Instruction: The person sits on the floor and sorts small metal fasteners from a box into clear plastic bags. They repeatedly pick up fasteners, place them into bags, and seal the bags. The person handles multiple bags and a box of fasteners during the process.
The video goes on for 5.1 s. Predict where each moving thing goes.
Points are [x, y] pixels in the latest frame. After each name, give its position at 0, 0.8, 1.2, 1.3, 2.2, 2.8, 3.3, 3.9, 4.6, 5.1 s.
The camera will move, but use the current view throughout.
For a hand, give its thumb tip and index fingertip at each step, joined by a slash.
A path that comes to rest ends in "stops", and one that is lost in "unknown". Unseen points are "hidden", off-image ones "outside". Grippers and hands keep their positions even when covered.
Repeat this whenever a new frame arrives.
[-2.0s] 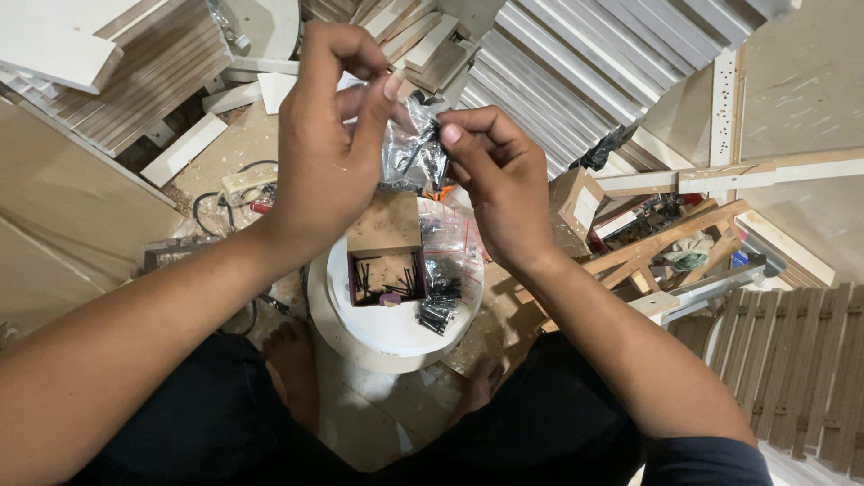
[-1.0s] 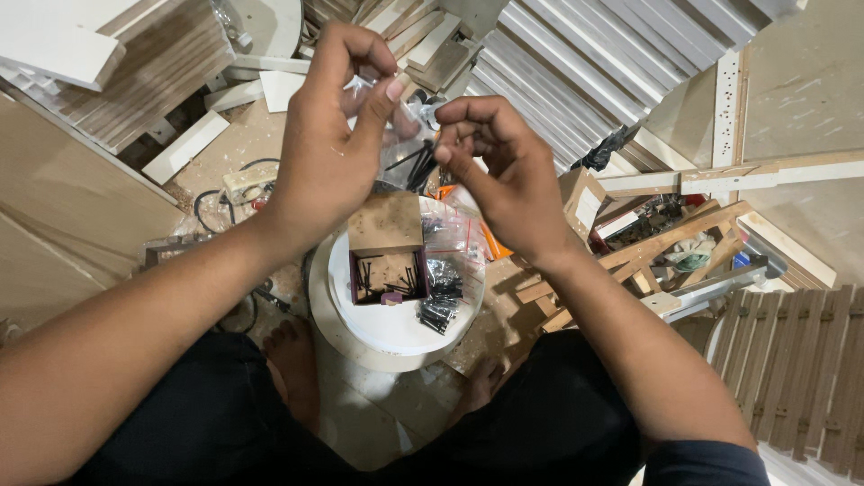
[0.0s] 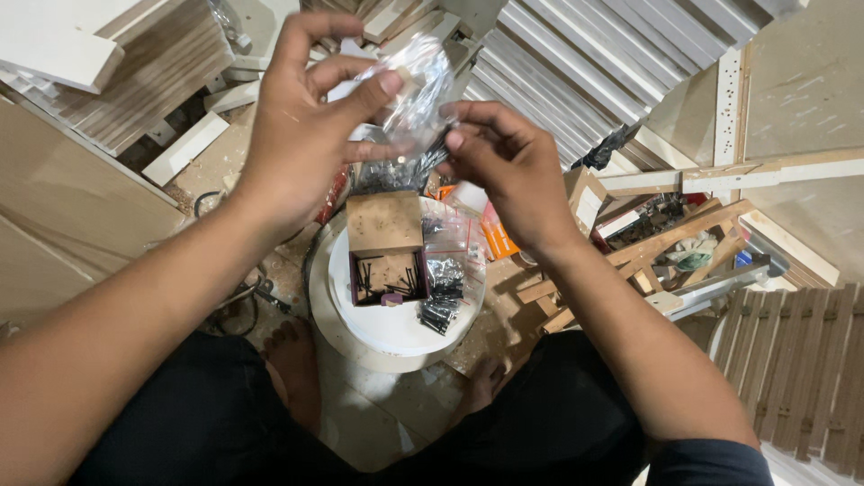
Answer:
clear zip bag of black screws: [416, 101] [430, 128] [435, 146] [432, 146] [425, 154] [426, 154] [429, 158] [429, 163] [438, 143] [431, 154]
left hand: [398, 80]/[358, 38] [420, 117]/[414, 118] [431, 122]/[423, 128] [426, 114]/[423, 127] [437, 127]/[428, 142] [437, 126]/[428, 132] [437, 128]/[423, 137] [437, 134]/[424, 140] [427, 125]/[413, 126] [433, 134]/[421, 141]
right hand: [449, 142]/[444, 118] [452, 143]/[447, 111] [460, 142]/[469, 135] [457, 144]/[465, 139] [446, 145]/[445, 138] [449, 146]/[450, 138] [450, 142]/[448, 141] [445, 145]/[442, 147] [467, 135]/[464, 137] [455, 142]/[447, 132]

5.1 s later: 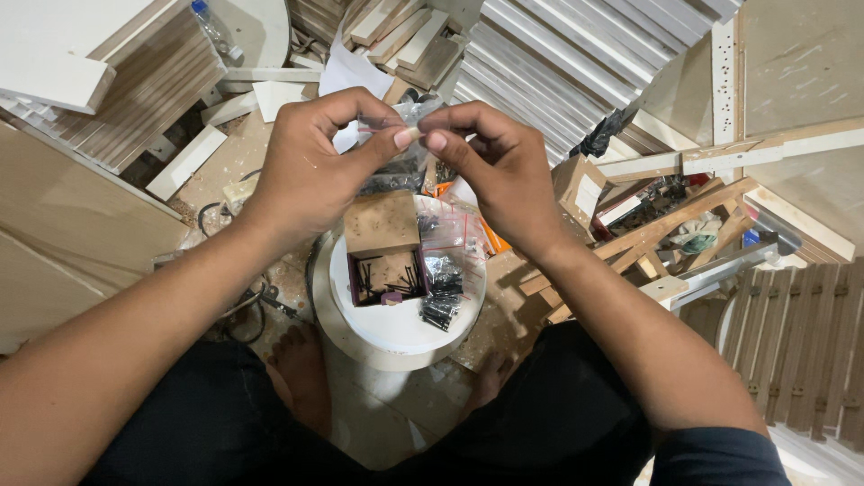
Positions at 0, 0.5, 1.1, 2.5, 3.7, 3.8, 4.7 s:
clear zip bag of black screws: [409, 151] [418, 138] [416, 154] [416, 139] [428, 230] [430, 229] [446, 230]
left hand: [410, 131]/[399, 139] [406, 123]/[395, 131] [414, 129]/[409, 137] [398, 124]/[388, 123] [386, 225]/[387, 223] [386, 225]/[388, 223] [401, 219]/[398, 218]
right hand: [431, 137]/[424, 128] [442, 125]/[436, 129] [432, 132]/[427, 134] [443, 131]/[445, 137] [445, 236]/[446, 236] [445, 234]/[445, 233] [482, 212]/[483, 210]

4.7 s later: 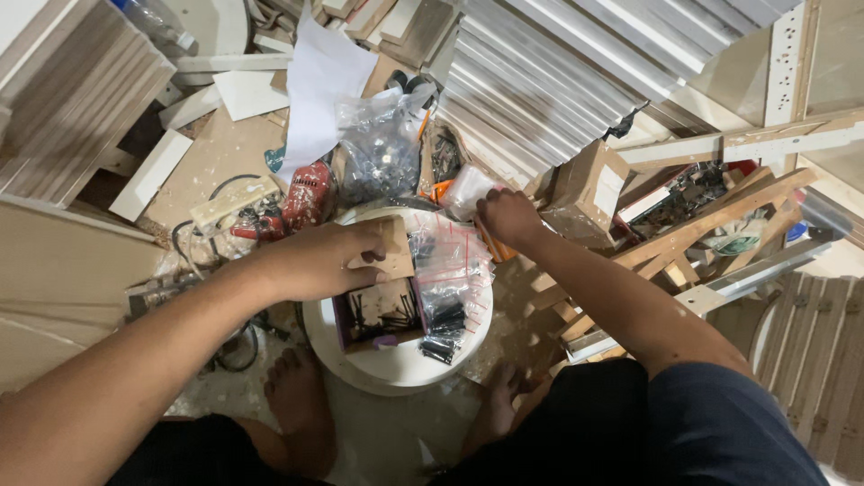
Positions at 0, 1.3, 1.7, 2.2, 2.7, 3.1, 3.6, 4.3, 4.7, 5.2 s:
clear zip bag with red seal: [471, 190] [468, 191] [476, 175] [425, 233] [397, 264] [415, 253] [409, 268] [406, 253] [416, 218] [407, 250]
left hand: [383, 273]/[380, 263] [384, 281]/[386, 269] [394, 249]/[403, 229] [413, 288]/[424, 288] [414, 299]/[375, 248] [417, 270]/[416, 288] [407, 264]/[404, 284] [379, 251]/[401, 254] [403, 255]/[409, 213] [397, 245]/[414, 253]
right hand: [482, 216]/[484, 211] [478, 198]/[479, 199] [486, 169]/[484, 143] [435, 296]/[431, 201] [410, 295]/[435, 285] [406, 286]/[453, 282] [380, 321]/[443, 318] [376, 307]/[426, 299] [405, 265]/[424, 262] [408, 259]/[421, 222]

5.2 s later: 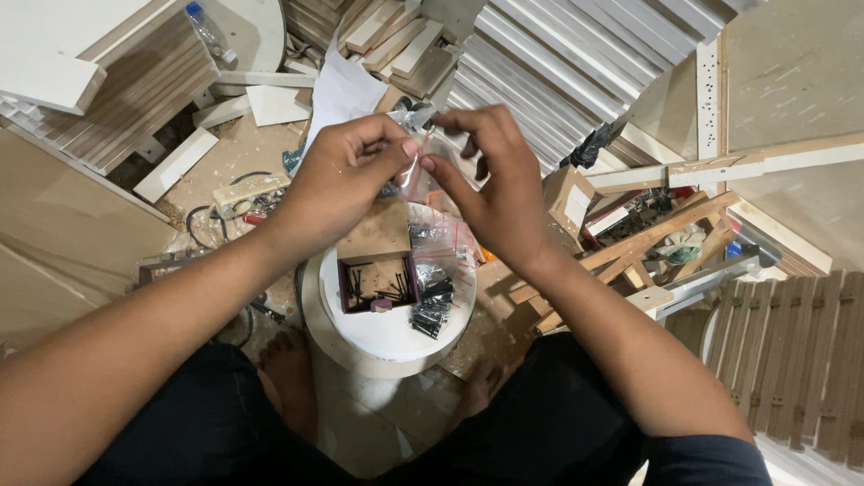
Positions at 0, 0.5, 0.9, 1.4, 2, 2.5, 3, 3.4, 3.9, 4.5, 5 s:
clear zip bag with red seal: [421, 159] [411, 174] [420, 179] [405, 192] [401, 186] [399, 187] [397, 185] [396, 197] [392, 222] [356, 237] [358, 270]
left hand: [417, 145]/[428, 155] [420, 155]/[419, 173] [431, 171]/[424, 181] [394, 204]/[375, 204] [410, 224]/[418, 157] [406, 208]/[396, 188] [419, 209]/[401, 168] [414, 219]/[404, 182] [397, 232]/[404, 222] [357, 264]/[359, 254] [352, 295]/[356, 280]
right hand: [424, 154]/[437, 122] [435, 149]/[427, 151] [394, 191]/[422, 179] [418, 190]/[432, 194] [413, 187]/[420, 188] [426, 191]/[419, 179] [419, 209]/[395, 171] [406, 221]/[382, 202] [384, 260]/[373, 245] [387, 286]/[386, 288] [383, 299]/[371, 292]

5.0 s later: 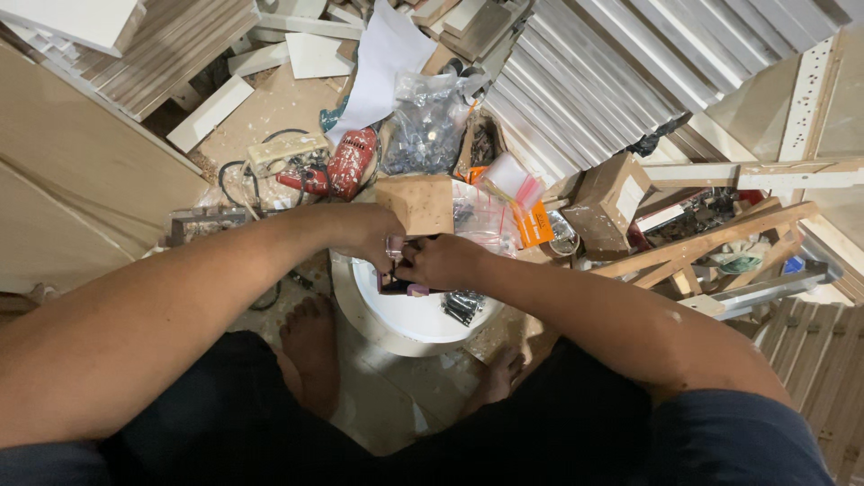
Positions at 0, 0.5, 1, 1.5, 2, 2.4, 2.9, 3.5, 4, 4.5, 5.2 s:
clear zip bag with red seal: [394, 247] [394, 238] [401, 213] [403, 200] [401, 155] [417, 156] [460, 168] [461, 169] [458, 171] [452, 182] [453, 185]
small bunch of black screws: hidden hidden hidden hidden [419, 238] [473, 161] [470, 163] [473, 165] [466, 160] [473, 165] [462, 154]
left hand: [386, 274]/[390, 257] [388, 265]/[389, 252] [406, 239]/[409, 225] [411, 226]/[415, 211] [419, 185]/[421, 160] [438, 188]/[435, 150] [477, 197]/[478, 153] [484, 197]/[478, 153] [482, 197]/[491, 168] [491, 198]/[500, 151] [492, 205]/[508, 141]
right hand: [416, 279]/[403, 269] [412, 276]/[399, 263] [408, 267]/[418, 272] [414, 270]/[422, 275] [425, 253]/[419, 238] [480, 178]/[468, 164] [483, 178]/[471, 150] [476, 170]/[464, 154] [475, 160]/[462, 135] [485, 147]/[476, 115] [474, 152]/[472, 122]

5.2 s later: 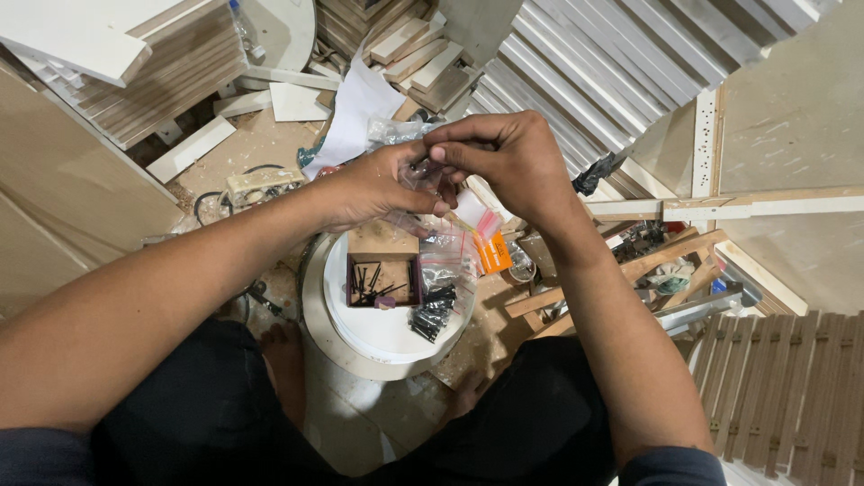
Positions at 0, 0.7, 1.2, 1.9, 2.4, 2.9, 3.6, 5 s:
clear zip bag with red seal: [416, 193] [418, 192] [409, 202] [379, 172] [370, 159] [366, 157] [390, 179] [401, 196]
small bunch of black screws: [421, 159] [437, 148] [411, 173] [376, 206] [368, 192] [363, 190] [386, 217] [390, 225]
small bunch of black screws: hidden hidden hidden hidden hidden hidden [469, 128] [426, 170]
left hand: [448, 208]/[461, 159] [445, 212]/[460, 168] [433, 216]/[445, 184] [418, 178]/[426, 159] [405, 161]/[417, 147] [397, 166]/[409, 145] [413, 173]/[428, 175] [432, 227]/[458, 193]
right hand: [431, 156]/[429, 134] [434, 158]/[434, 120] [443, 113]/[445, 104] [385, 284]/[387, 287] [388, 286]/[392, 277] [407, 253]/[420, 255] [489, 123]/[476, 125] [437, 170]/[430, 156]

